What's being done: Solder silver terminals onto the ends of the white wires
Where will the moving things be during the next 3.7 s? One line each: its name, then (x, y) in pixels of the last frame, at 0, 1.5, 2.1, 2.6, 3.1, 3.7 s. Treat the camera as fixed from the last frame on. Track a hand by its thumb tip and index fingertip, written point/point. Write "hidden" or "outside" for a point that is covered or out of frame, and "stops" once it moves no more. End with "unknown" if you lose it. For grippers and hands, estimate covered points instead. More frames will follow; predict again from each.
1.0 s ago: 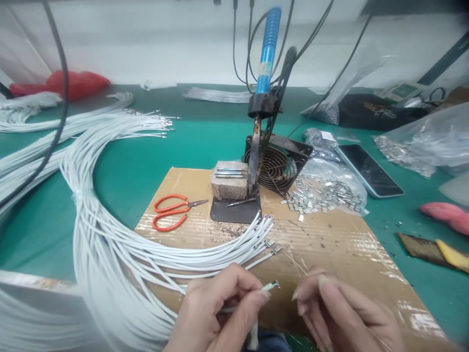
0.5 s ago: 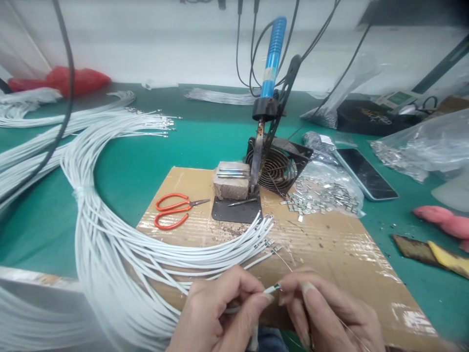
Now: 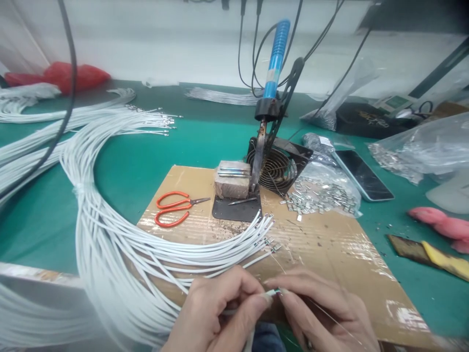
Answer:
white wire with stripped end: (268, 294) (271, 323) outside (266, 316) (257, 301) (262, 318)
thin silver solder wire: (315, 304) (322, 319) (325, 315) (303, 310) (324, 248) (330, 264)
left hand: (264, 293)/(258, 323) (270, 316)/(256, 348) outside (270, 309)/(258, 345) (255, 299)/(253, 327) (225, 259)/(235, 263)
right hand: (275, 292)/(262, 290) (275, 315)/(264, 315) (281, 351)/outside (269, 297)/(292, 333) (323, 248)/(318, 268) (390, 247)/(338, 264)

